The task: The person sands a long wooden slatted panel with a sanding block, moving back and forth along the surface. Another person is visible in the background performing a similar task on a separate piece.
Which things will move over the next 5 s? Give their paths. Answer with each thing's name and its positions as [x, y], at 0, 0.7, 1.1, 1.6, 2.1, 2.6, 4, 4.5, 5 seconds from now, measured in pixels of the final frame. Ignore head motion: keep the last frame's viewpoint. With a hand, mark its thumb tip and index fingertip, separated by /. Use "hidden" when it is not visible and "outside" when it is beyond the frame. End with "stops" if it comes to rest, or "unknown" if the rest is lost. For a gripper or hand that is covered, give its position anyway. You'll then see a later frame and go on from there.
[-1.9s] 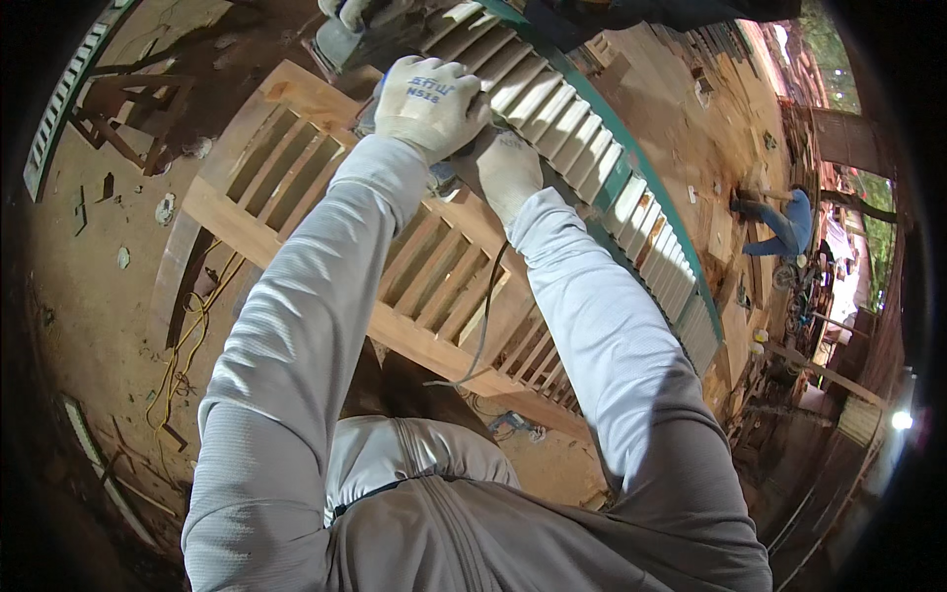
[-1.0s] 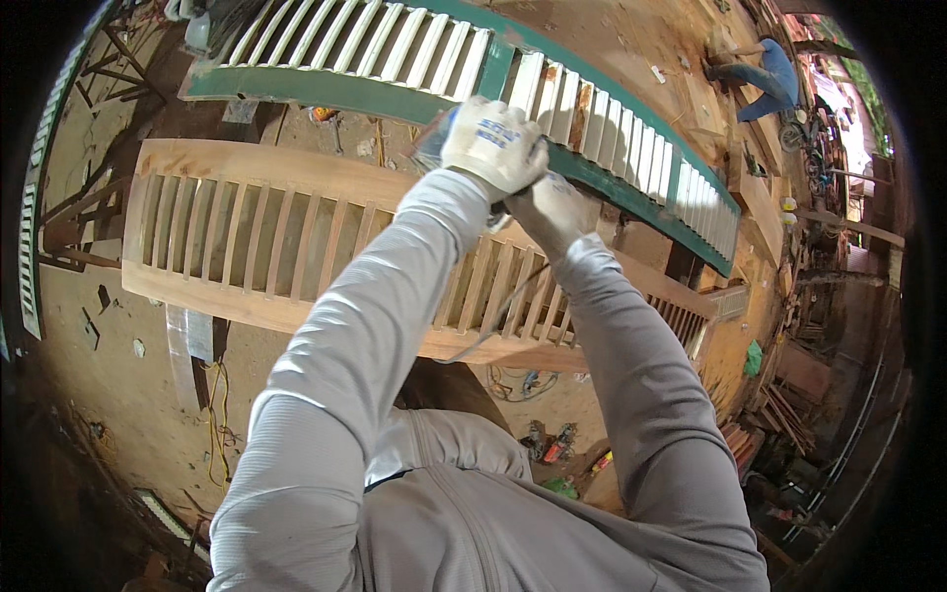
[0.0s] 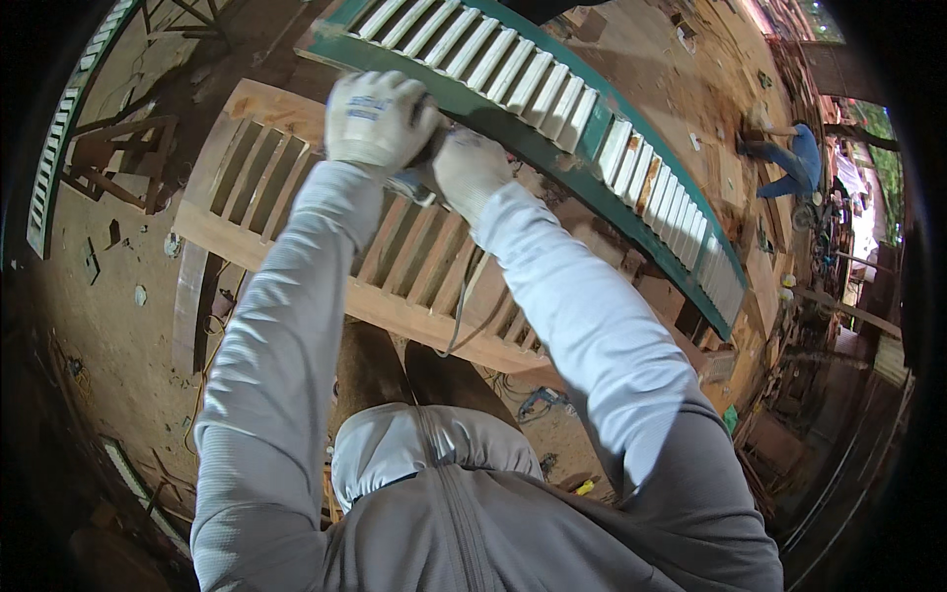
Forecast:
blue-grey corded power sander: [397, 151] [495, 220] [355, 134] [535, 252] [434, 186] [457, 179] [529, 206] [368, 129] [246, 97]
left hand: [425, 102]/[410, 94] [563, 217]/[543, 208] [363, 112]/[352, 108] [596, 256]/[584, 240] [485, 158]/[465, 152] [507, 151]/[493, 142] [584, 221]/[565, 216] [408, 95]/[398, 90] [251, 28]/[249, 35]
right hand: [436, 154]/[437, 157] [526, 239]/[526, 239] [389, 166]/[393, 166] [547, 273]/[552, 265] [458, 197]/[465, 194] [493, 203]/[497, 207] [550, 239]/[550, 227] [400, 152]/[412, 129] [279, 100]/[292, 77]

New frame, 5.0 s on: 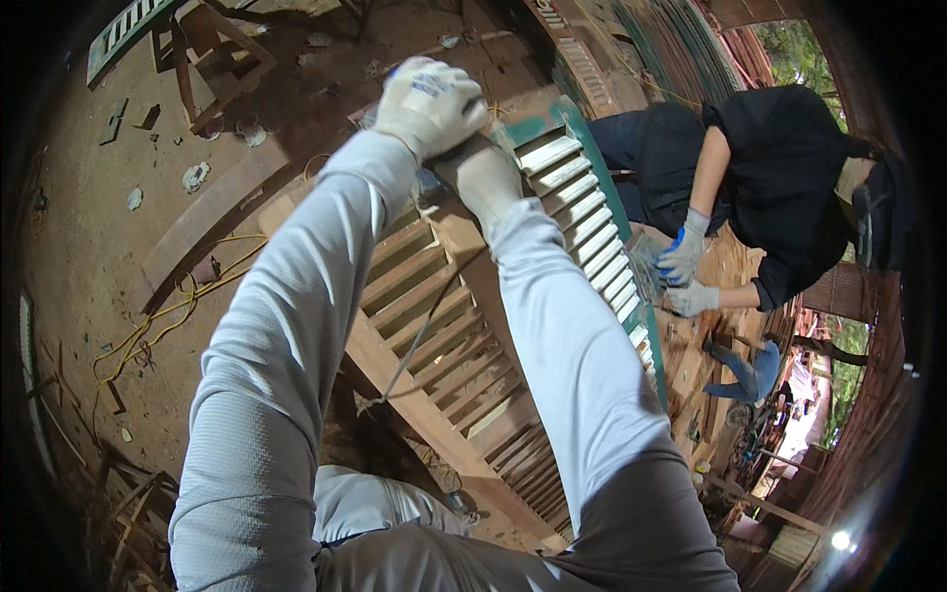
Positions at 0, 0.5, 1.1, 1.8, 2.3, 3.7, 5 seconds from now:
blue-grey corded power sander: [414, 148] [523, 337] [385, 111] [522, 338] [408, 163] [400, 119] [444, 192]
left hand: [481, 103]/[466, 100] [580, 359]/[565, 351] [423, 51]/[411, 55] [579, 359]/[566, 351] [460, 126]/[444, 125] [454, 73]/[441, 70] [505, 172]/[490, 168]
right hand: [435, 174]/[452, 157] [523, 353]/[533, 327] [393, 132]/[408, 111] [539, 344]/[540, 323] [417, 176]/[431, 163] [416, 126]/[432, 114] [460, 213]/[468, 195]

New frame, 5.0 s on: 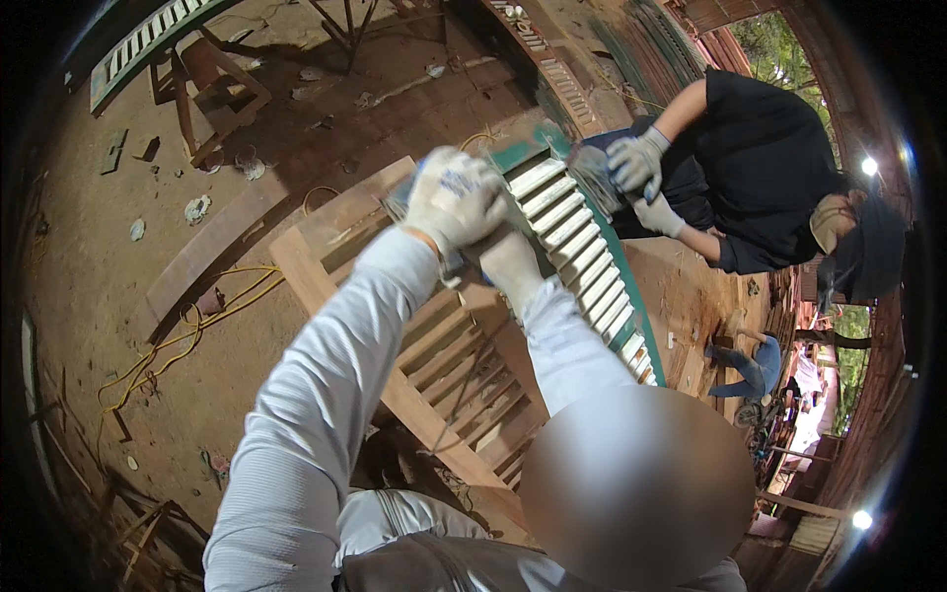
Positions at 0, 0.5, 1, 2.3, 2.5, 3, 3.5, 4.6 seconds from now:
blue-grey corded power sander: [444, 219] [459, 208] [551, 362] [533, 309] [552, 362] [471, 280] [385, 155] [438, 396]
left hand: [499, 198]/[485, 195] [518, 180]/[504, 175] [601, 381]/[589, 375] [595, 318]/[579, 309] [607, 377]/[595, 369] [534, 268]/[523, 258] [430, 107]/[417, 103] [490, 390]/[483, 377]
right hand: [460, 239]/[465, 221] [465, 232]/[475, 218] [574, 378]/[568, 363] [532, 339]/[547, 317] [570, 374]/[570, 357] [483, 297]/[493, 281] [392, 158]/[404, 142] [416, 414]/[457, 373]

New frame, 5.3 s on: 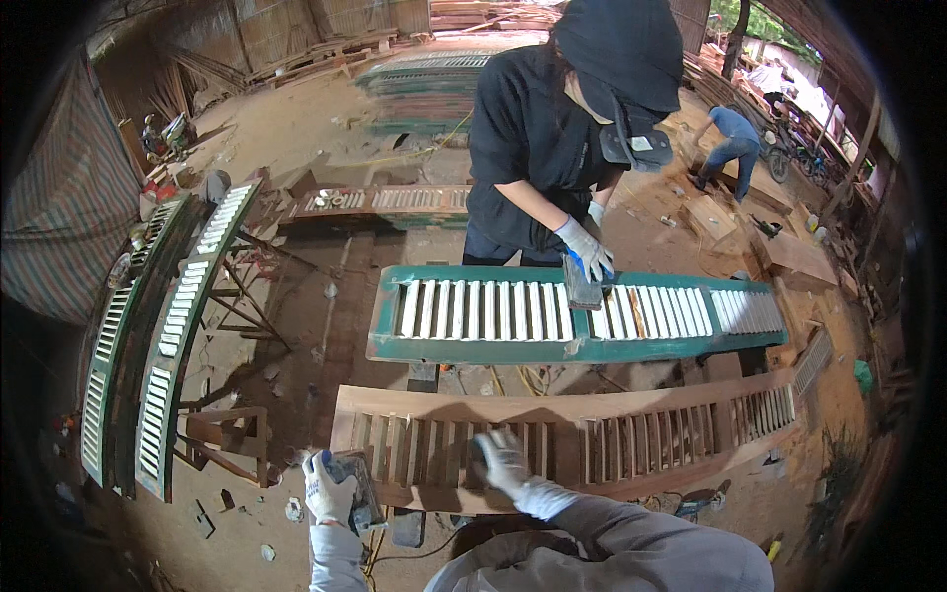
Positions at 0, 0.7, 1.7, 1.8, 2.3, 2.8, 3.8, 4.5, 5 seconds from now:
blue-grey corded power sander: [352, 491] [353, 393] [354, 387] [361, 382] [344, 489] [351, 397] [340, 424] [368, 488] [350, 498]
left hand: [349, 479]/[326, 454] [356, 372]/[344, 349] [358, 368]/[346, 344] [365, 366]/[352, 341] [350, 487]/[327, 460] [354, 378]/[339, 352] [341, 401]/[326, 373] [369, 447]/[348, 424] [360, 476]/[354, 472]
right hand: [471, 466]/[476, 441] [508, 471]/[516, 440] [509, 475]/[517, 443] [509, 474]/[518, 442] [505, 471]/[511, 437] [508, 474]/[516, 444] [509, 466]/[516, 436] [348, 528]/[377, 491] [342, 520]/[374, 484]

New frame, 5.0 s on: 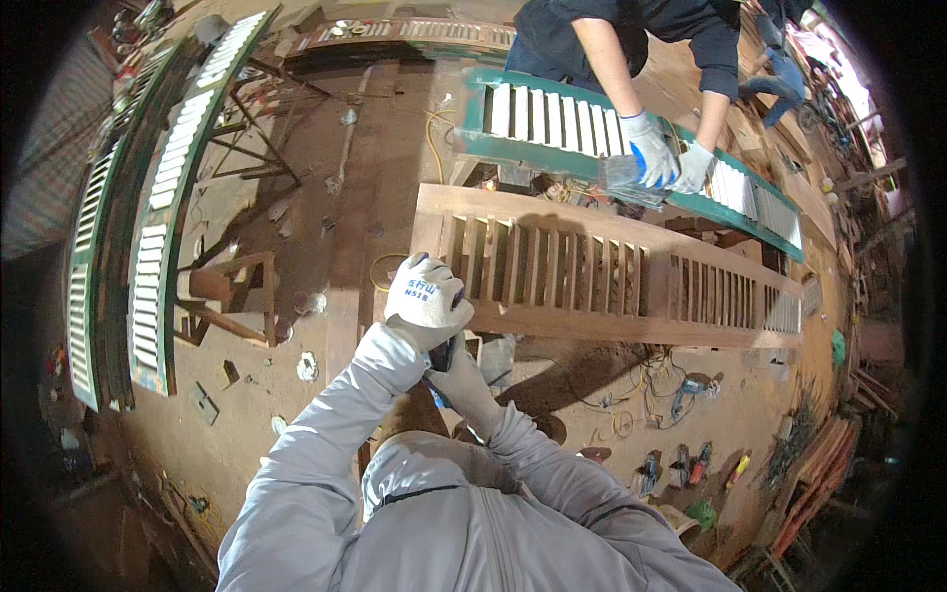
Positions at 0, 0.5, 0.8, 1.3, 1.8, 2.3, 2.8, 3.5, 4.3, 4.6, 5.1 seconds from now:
blue-grey corded power sander: [438, 333] [449, 202] [414, 331] [450, 195] [412, 297] [431, 245] [454, 219] [466, 198] [435, 248] [443, 224] [466, 315]
left hand: [465, 298]/[451, 294] [487, 162]/[470, 168] [463, 319]/[445, 317] [483, 147]/[468, 153] [451, 266]/[433, 269] [463, 198]/[448, 198] [497, 175]/[482, 179] [501, 151]/[488, 155] [474, 197]/[464, 197] [489, 178]/[477, 180] [517, 314]/[501, 317]
right hand: [422, 366]/[458, 314] [425, 238]/[457, 197] [401, 375]/[423, 356] [424, 220]/[453, 197] [402, 338]/[425, 314] [404, 263]/[436, 236] [435, 245]/[464, 221] [441, 225]/[469, 200] [417, 249]/[452, 217] [427, 244]/[453, 216] [453, 375]/[474, 362]

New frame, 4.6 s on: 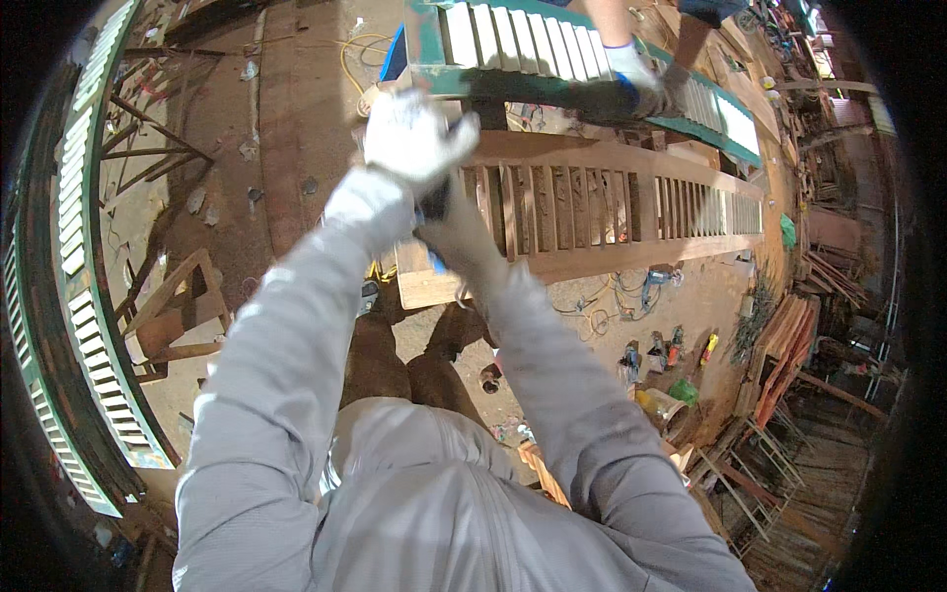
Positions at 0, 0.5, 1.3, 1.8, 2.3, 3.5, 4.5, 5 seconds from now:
blue-grey corded power sander: [429, 189] [475, 288] [475, 313] [476, 302] [473, 282] [490, 297] [515, 252] [519, 239]
left hand: [486, 131]/[464, 130] [549, 290]/[528, 293] [543, 299]/[518, 304] [542, 292]/[519, 297] [542, 260]/[517, 266] [563, 287]/[540, 290] [561, 272]/[538, 275] [594, 211]/[572, 215]
right hand: [411, 216]/[432, 173] [472, 350]/[485, 327] [466, 359]/[482, 331] [466, 352]/[484, 329] [472, 333]/[484, 313] [480, 350]/[497, 333] [513, 297]/[528, 282] [515, 277]/[529, 266]

